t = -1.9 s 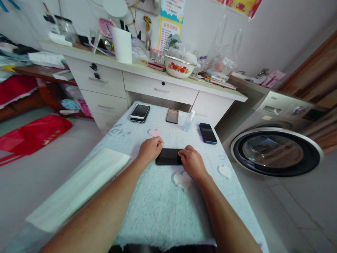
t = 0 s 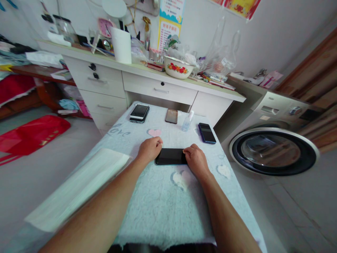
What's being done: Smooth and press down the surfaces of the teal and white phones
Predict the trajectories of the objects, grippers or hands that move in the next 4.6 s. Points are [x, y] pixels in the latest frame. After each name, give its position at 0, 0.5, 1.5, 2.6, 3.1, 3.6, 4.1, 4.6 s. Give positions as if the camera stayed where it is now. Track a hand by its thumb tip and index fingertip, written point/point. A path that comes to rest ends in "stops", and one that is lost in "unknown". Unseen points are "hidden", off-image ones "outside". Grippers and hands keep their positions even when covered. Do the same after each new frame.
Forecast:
right hand: [186, 151]/[183, 152] [185, 152]/[182, 153] [184, 152]/[180, 153] [188, 150]/[185, 151] [187, 150]/[184, 151] [180, 154]/[175, 155] [191, 149]/[188, 150] [188, 148]/[185, 150]

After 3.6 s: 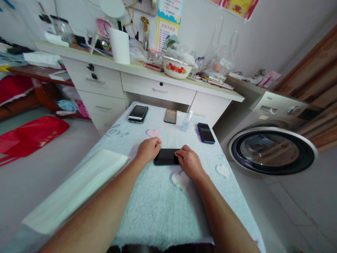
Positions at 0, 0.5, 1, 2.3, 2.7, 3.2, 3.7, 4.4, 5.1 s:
right hand: [179, 155]/[174, 155] [190, 149]/[187, 150] [186, 149]/[184, 151] [177, 159]/[171, 163] [179, 153]/[175, 154] [178, 152]/[174, 152] [174, 163]/[170, 166] [186, 154]/[182, 155] [175, 164]/[171, 167]

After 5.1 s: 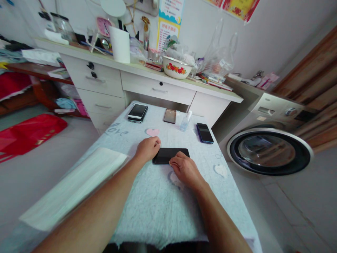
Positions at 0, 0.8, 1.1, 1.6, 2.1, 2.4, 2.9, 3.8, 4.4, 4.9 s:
right hand: [174, 163]/[170, 166] [188, 159]/[183, 160] [179, 161]/[175, 162] [186, 154]/[182, 154] [190, 152]/[186, 152] [184, 155]/[180, 156] [182, 160]/[177, 160] [191, 154]/[187, 154] [186, 158]/[182, 159] [184, 160]/[180, 161]

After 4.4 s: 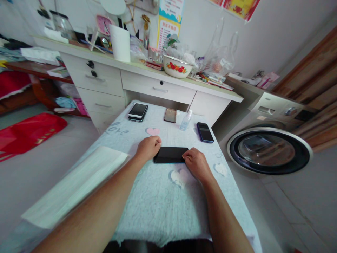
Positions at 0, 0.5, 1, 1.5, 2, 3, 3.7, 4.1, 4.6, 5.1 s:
right hand: [187, 157]/[182, 158] [184, 159]/[181, 160] [189, 156]/[186, 156] [191, 155]/[188, 156] [192, 158]/[188, 158] [188, 160]/[185, 161] [185, 161]/[181, 162] [191, 161]/[188, 162] [181, 161]/[177, 163] [172, 161]/[169, 165]

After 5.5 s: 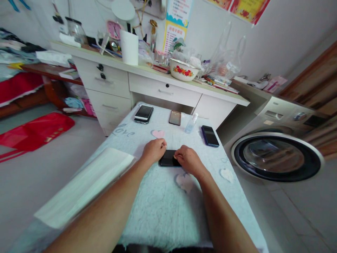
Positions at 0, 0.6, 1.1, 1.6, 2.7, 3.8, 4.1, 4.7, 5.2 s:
right hand: [178, 156]/[175, 159] [180, 152]/[177, 153] [175, 162]/[170, 165] [176, 162]/[171, 166] [174, 157]/[169, 159] [173, 166]/[169, 170] [174, 158]/[171, 160] [173, 153]/[170, 155] [170, 161]/[165, 164]

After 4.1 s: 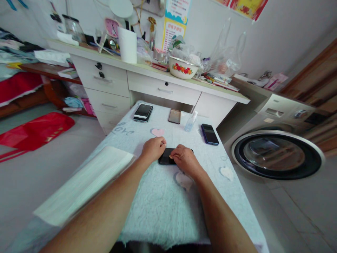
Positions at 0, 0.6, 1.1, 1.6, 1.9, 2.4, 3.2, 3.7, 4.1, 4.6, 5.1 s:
right hand: [174, 156]/[170, 158] [173, 151]/[170, 153] [170, 159]/[165, 162] [169, 165]/[164, 169] [169, 166]/[165, 170] [169, 159]/[166, 161] [172, 152]/[169, 153] [169, 158]/[165, 160] [167, 163]/[162, 166] stops

